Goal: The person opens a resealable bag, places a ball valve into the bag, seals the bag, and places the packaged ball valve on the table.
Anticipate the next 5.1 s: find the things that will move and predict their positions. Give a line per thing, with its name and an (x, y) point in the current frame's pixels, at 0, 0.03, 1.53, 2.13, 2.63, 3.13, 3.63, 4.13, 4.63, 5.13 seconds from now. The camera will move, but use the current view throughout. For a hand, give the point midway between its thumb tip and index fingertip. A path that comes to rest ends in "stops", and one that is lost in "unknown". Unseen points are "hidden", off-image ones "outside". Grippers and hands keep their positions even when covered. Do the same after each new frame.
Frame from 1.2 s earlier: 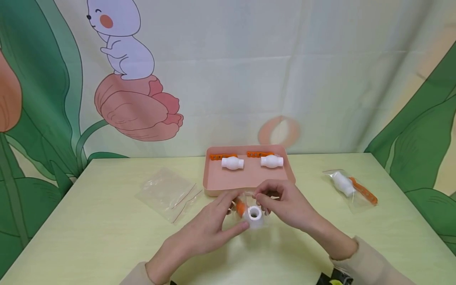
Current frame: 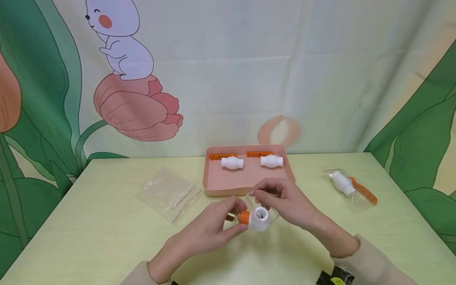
white and orange ball valve in clear bag: (254, 217) (254, 217) (255, 213) (255, 214) (253, 216) (256, 211) (257, 206) (257, 205) (256, 213) (255, 216)
left hand: (240, 212) (240, 212) (241, 208) (241, 220) (242, 221) (240, 225) (237, 220) (239, 220) (242, 205) (235, 195)

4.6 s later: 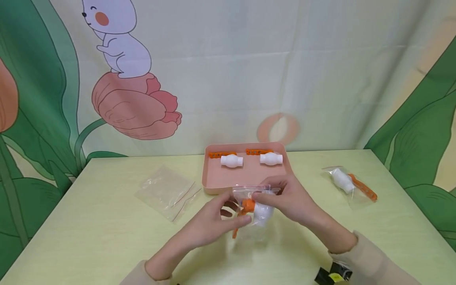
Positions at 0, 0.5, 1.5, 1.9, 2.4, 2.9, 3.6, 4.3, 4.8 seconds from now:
left hand: (241, 203) (234, 194) (230, 186) (229, 186) (227, 184) (233, 187) (232, 187) (238, 187) (238, 189)
right hand: (246, 189) (244, 194) (255, 183) (255, 183) (256, 183) (258, 182) (253, 184) (253, 185) (250, 187)

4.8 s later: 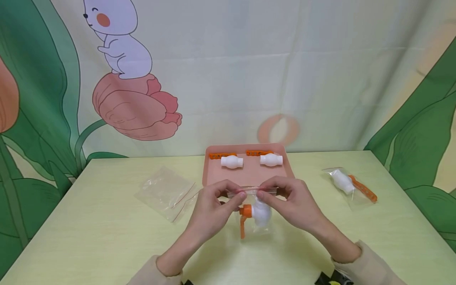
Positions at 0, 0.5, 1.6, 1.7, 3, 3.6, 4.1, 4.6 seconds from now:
white and orange ball valve in clear bag: (255, 214) (255, 215) (253, 217) (253, 217) (253, 217) (249, 208) (253, 202) (258, 199)
right hand: (250, 188) (249, 190) (247, 197) (247, 198) (254, 199) (259, 187) (246, 194) (247, 193)

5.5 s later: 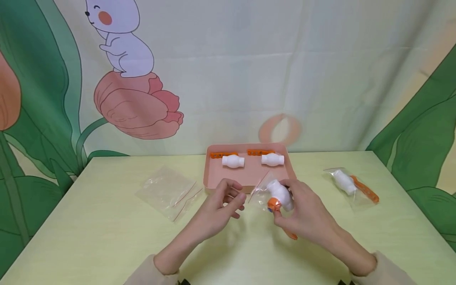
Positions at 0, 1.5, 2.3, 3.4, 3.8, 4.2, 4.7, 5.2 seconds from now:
white and orange ball valve in clear bag: (277, 200) (326, 197) (327, 193) (331, 184) stops
left hand: (238, 188) (236, 200) (235, 203) (212, 187) (199, 180) (186, 184) (187, 189) (179, 194)
right hand: (267, 193) (312, 192) (312, 193) (314, 189) (308, 193) (302, 195) (297, 198) (297, 199)

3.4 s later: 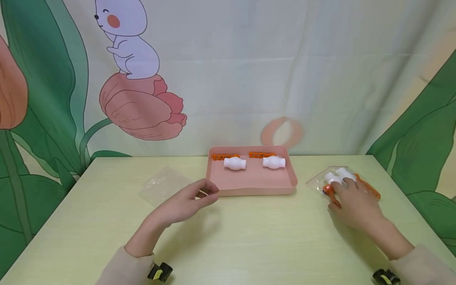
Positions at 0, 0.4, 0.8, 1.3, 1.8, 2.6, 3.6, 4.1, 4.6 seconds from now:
empty clear resealable bag: (171, 193) (171, 193) (171, 193) (172, 195) (172, 196) (173, 201) (172, 200) (174, 200) (182, 200)
left hand: (214, 188) (201, 181) (188, 185) (189, 190) (181, 195) (186, 196) (187, 189) (189, 192) (195, 196)
right hand: (315, 192) (309, 195) (303, 197) (298, 200) (298, 201) (299, 202) (296, 204) (292, 200) (285, 200)

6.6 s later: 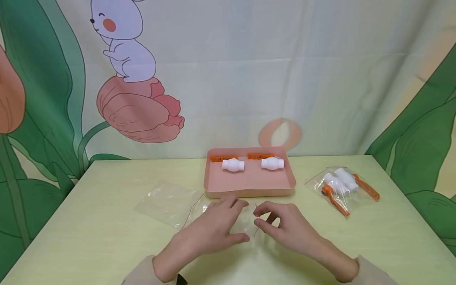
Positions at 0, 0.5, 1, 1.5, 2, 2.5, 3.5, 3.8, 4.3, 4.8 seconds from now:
empty clear resealable bag: (230, 219) (235, 221) (235, 222) (235, 222) (234, 223) (234, 223) (240, 215) (241, 214) stops
left hand: (240, 212) (243, 213) (244, 213) (238, 213) (232, 214) (233, 215) (229, 209) (232, 207) stops
right hand: (247, 211) (246, 214) (245, 215) (246, 212) (248, 217) (249, 212) (249, 203) (249, 201) (250, 198) (249, 197)

